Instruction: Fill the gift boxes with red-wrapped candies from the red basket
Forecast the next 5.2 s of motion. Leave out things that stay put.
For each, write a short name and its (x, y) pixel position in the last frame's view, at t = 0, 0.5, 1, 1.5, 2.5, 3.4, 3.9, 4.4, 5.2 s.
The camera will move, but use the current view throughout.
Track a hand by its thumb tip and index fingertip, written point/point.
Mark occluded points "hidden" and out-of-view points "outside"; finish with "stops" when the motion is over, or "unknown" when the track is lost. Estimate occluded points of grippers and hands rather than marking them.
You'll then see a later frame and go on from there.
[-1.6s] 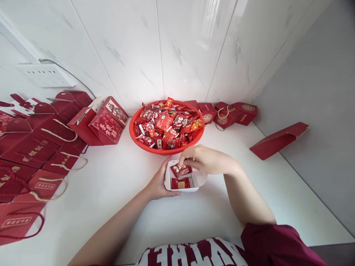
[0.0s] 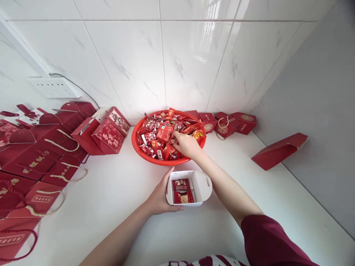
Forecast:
red gift box with slotted flaps: (185, 188) (186, 188) (187, 190) (188, 194) (188, 206) (185, 186) (185, 198) (183, 203) (174, 196)
small red-wrapped candy: (174, 140) (184, 171) (189, 186) (189, 186) hidden hidden hidden hidden hidden
left hand: (182, 211)/(172, 167) (183, 210)/(173, 167) (182, 217)/(166, 166) (179, 215)/(169, 175) (174, 213)/(163, 176) (178, 197)/(175, 177) (171, 193)/(172, 179) (168, 190)/(172, 182) (171, 199)/(173, 179)
right hand: (176, 144)/(173, 137) (190, 173)/(180, 173) (210, 174)/(204, 168) (219, 208)/(210, 174) (207, 193)/(205, 171) (199, 192)/(202, 174) (191, 191)/(188, 177) (190, 202)/(186, 193) (183, 223)/(175, 214)

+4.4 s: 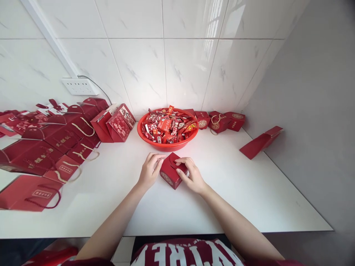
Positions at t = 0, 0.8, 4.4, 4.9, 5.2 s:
red gift box with slotted flaps: (173, 171) (166, 166) outside outside outside
left hand: (162, 161)/(166, 157) (165, 169)/(167, 155) outside outside outside
right hand: (178, 170)/(176, 163) (172, 183)/(166, 174) (176, 185)/(170, 184) stops

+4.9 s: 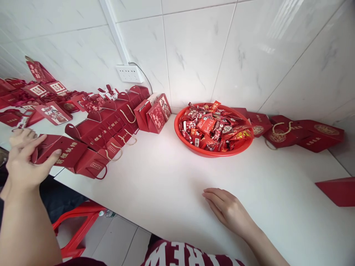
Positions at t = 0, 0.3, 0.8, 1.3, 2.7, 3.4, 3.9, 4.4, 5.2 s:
red gift box with slotted flaps: (60, 153) (58, 155) (68, 156) (69, 157) hidden hidden hidden hidden hidden
red gift box with red cord handles: (258, 124) (258, 124) (258, 124) (258, 124) (258, 124) (258, 117) (269, 125) (288, 185) (247, 191)
left hand: (66, 150)/(44, 135) (64, 150)/(53, 135) (76, 153)/(31, 140) (92, 163)/(63, 158) unknown
right hand: (211, 200)/(204, 196) (211, 200)/(204, 198) (211, 201)/(203, 198) (210, 200)/(203, 198) (272, 182)/(264, 175) (259, 124)/(257, 114) (262, 140)/(258, 139) (291, 208)/(284, 202) unknown

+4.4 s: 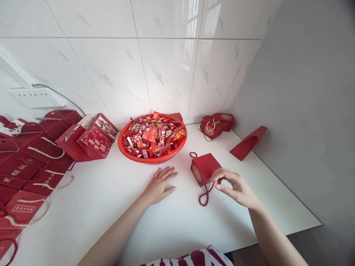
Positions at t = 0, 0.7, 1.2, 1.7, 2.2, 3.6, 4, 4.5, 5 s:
red gift box with red cord handles: (205, 169) (185, 188) (171, 201) (166, 190) (164, 190) (164, 192) (164, 194) (168, 192) (167, 188)
left hand: (175, 188)/(178, 174) (156, 189)/(159, 173) (161, 210)/(165, 177) (154, 188)/(156, 190) (155, 183)/(158, 170) (160, 189)/(162, 173) (159, 187)/(159, 173) (161, 188)/(162, 174) (157, 187)/(163, 182)

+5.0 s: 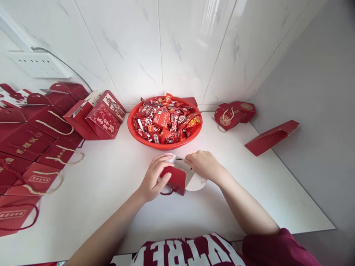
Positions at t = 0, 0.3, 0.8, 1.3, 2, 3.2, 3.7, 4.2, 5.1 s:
red gift box with red cord handles: (180, 175) (178, 178) (178, 174) (177, 171) (173, 171) (172, 165) stops
left hand: (169, 173)/(174, 168) (165, 174)/(164, 188) (180, 194)/(168, 153) (179, 188)/(166, 153) (175, 188)/(168, 156) (170, 184)/(162, 151) (170, 186)/(165, 151) stops
right hand: (187, 159)/(191, 166) (182, 158)/(184, 160) (176, 152)/(175, 163) (188, 147)/(178, 158) (176, 189)/(180, 179) (175, 128)/(170, 127) (164, 139)/(158, 128) (165, 127)/(164, 126) (194, 116)/(188, 119)

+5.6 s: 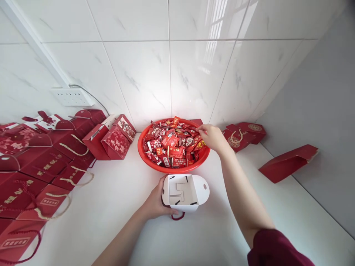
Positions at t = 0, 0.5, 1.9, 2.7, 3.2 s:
red and gold candy packet: hidden hidden (188, 151) (199, 175) (181, 191)
right hand: (202, 130)/(196, 131) (180, 129)/(184, 130) (183, 151)/(181, 151) (205, 177)/(194, 184) (190, 192)/(187, 195)

